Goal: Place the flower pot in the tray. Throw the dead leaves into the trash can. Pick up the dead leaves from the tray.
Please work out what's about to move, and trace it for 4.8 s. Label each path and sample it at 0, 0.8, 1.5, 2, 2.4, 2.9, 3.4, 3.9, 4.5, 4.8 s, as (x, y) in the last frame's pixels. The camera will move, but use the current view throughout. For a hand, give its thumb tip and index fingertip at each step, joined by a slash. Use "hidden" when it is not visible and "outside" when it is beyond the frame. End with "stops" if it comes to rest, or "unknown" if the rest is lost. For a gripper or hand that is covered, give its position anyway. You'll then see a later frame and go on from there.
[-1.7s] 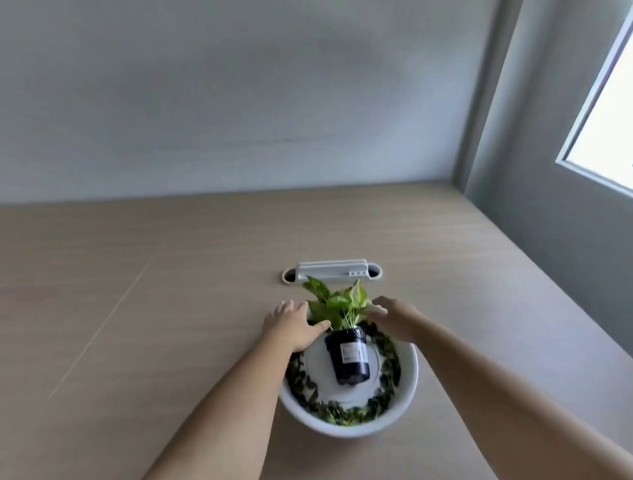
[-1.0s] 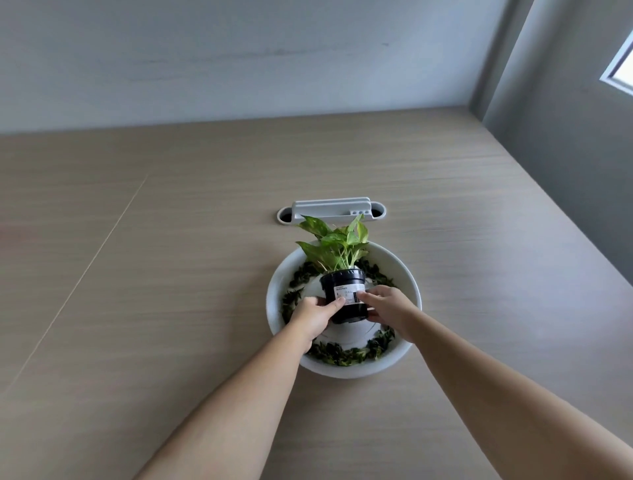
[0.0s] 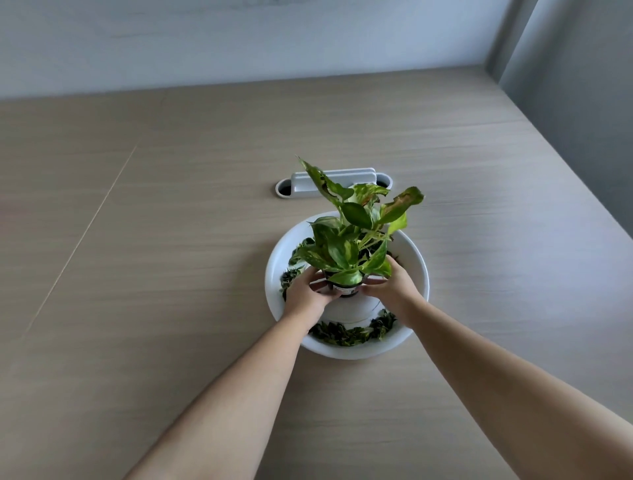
clump of dead leaves: (333, 335) (335, 332) (343, 316) outside outside outside hidden hidden hidden hidden
clump of dead leaves: (363, 335) (350, 333) (386, 300) outside outside outside hidden hidden hidden hidden
left hand: (343, 292)/(336, 277) (322, 326)/(331, 321) (343, 313)/(343, 308) outside outside outside outside (618, 404)/(603, 396) (326, 335)/(314, 315) (327, 327)/(321, 310)
right hand: (357, 290)/(364, 262) (356, 337)/(353, 326) (386, 303)/(389, 300) outside outside outside outside outside (375, 324)/(366, 316) (339, 326)/(353, 315)

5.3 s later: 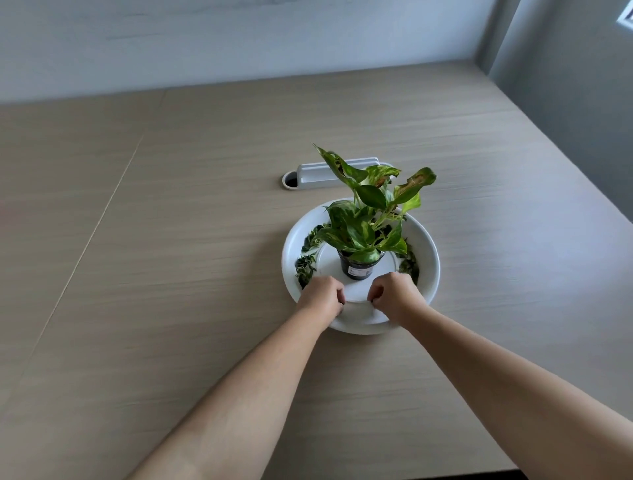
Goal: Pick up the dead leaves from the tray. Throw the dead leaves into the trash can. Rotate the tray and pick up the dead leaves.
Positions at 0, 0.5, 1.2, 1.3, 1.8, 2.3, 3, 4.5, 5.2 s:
pinch of leaf scraps: (341, 303) (364, 302) outside outside outside hidden hidden hidden hidden
pinch of leaf scraps: (373, 302) (420, 292) outside outside outside hidden hidden hidden hidden
left hand: (335, 303)/(342, 304) (371, 299)/(372, 295) outside outside outside outside outside/(618, 369) (312, 311)/(315, 309) (338, 322)/(334, 314)
right hand: (383, 298)/(371, 302) (429, 295)/(422, 291) outside outside outside outside outside (399, 324)/(379, 311) (414, 321)/(397, 311)

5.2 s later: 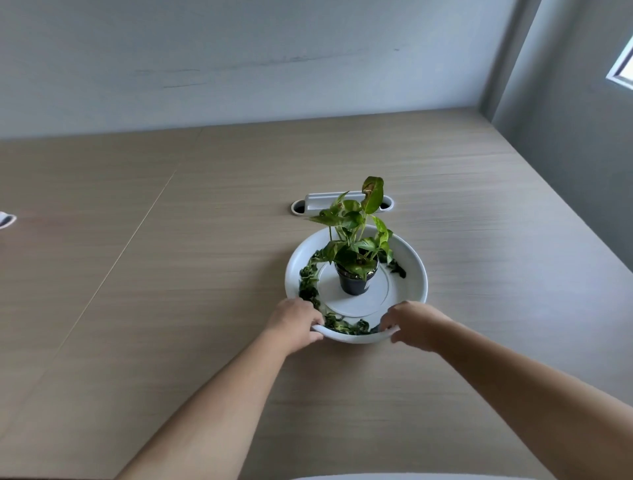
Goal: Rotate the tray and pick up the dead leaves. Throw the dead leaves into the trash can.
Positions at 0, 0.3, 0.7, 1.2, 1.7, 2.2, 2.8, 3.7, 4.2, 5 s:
small bunch of dead leaves: (338, 325) (338, 325) (354, 318) (344, 301) (389, 309) outside outside hidden hidden hidden
small bunch of dead leaves: (360, 328) (360, 328) (364, 317) (368, 300) (428, 306) outside outside hidden hidden hidden
left hand: (325, 332)/(322, 325) (346, 335)/(340, 327) (335, 318)/(345, 317) (343, 313)/(344, 310) (383, 314)/(383, 309) outside outside outside (507, 362)/(502, 360) (340, 343)/(346, 335)
right hand: (394, 337)/(380, 327) (408, 311)/(381, 314) (368, 323)/(373, 316) (376, 312)/(372, 308) (428, 313)/(428, 306) outside outside outside (615, 394)/(599, 392) (487, 335)/(473, 335)

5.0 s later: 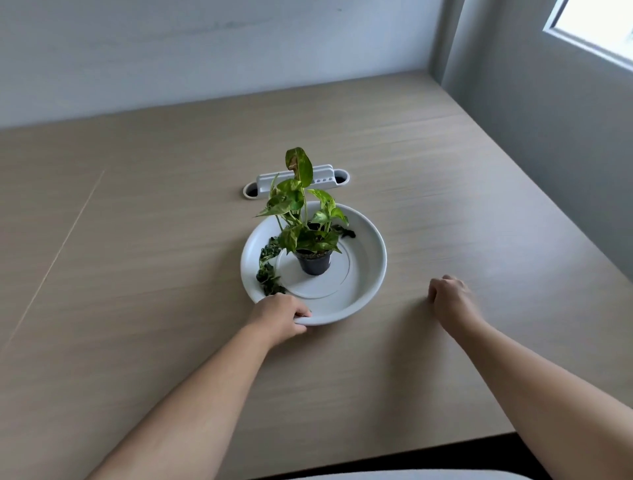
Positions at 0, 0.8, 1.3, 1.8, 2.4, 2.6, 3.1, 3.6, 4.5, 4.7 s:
green plant in small black pot: (308, 225) (320, 228) (314, 228) stops
round white tray: (314, 263) (329, 268) (324, 266) stops
bunch of dark leaf pieces: (269, 282) (269, 282) (322, 307) (318, 307) (348, 286) (423, 295) outside outside hidden hidden
bunch of dark leaf pieces: (329, 322) (329, 322) (329, 303) (334, 303) (382, 294) (515, 329) outside outside hidden hidden
left hand: (304, 327)/(310, 318) (304, 327)/(293, 311) (326, 314)/(315, 298) (306, 306)/(312, 303) (344, 294)/(341, 287) (425, 307)/(428, 303) outside outside outside outside
right hand: (445, 298)/(433, 300) (369, 283)/(355, 287) (336, 304)/(337, 299) (349, 301)/(338, 307) (394, 292)/(384, 286) (494, 320)/(486, 314) outside outside outside outside

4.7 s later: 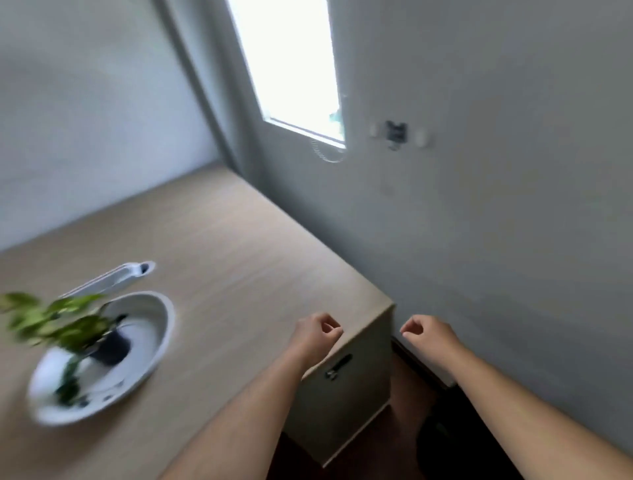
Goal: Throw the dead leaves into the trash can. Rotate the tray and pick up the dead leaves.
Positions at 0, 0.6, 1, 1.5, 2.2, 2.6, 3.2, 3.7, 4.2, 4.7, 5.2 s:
pinch of tiny leaf bits: (97, 399) (97, 399) (97, 399) (82, 395) (61, 390) (30, 390) (21, 403) outside (83, 385) (383, 360) (493, 447)
pinch of tiny leaf bits: (134, 386) (134, 386) (134, 386) (124, 387) (132, 380) (136, 386) (109, 390) (94, 405) (145, 355) (464, 368) outside
left hand: (342, 329)/(340, 332) (75, 410)/(78, 409) (81, 403)/(78, 397) (85, 401)/(92, 396) (75, 396)/(77, 390) (47, 400)/(44, 394) (41, 408)/(35, 403) (16, 423)/(7, 421) (102, 382)/(94, 378) (380, 365)/(383, 363) (482, 451)/(489, 449)
right hand: (403, 336)/(400, 337) (155, 367)/(148, 371) (118, 379)/(113, 378) (112, 399)/(117, 383) (127, 366)/(122, 374) (130, 380)/(127, 388) (105, 386)/(99, 390) (89, 396)/(87, 405) (139, 360)/(131, 360) (463, 376)/(463, 371) outside

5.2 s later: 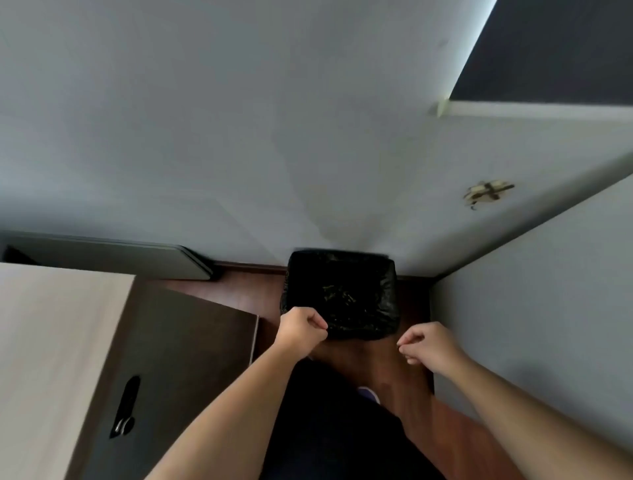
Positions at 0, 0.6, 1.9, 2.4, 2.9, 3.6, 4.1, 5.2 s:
left hand: (323, 335)/(326, 332) (320, 291)/(310, 283) outside outside outside outside outside outside
right hand: (403, 354)/(401, 353) (374, 303)/(369, 299) outside outside outside outside outside outside

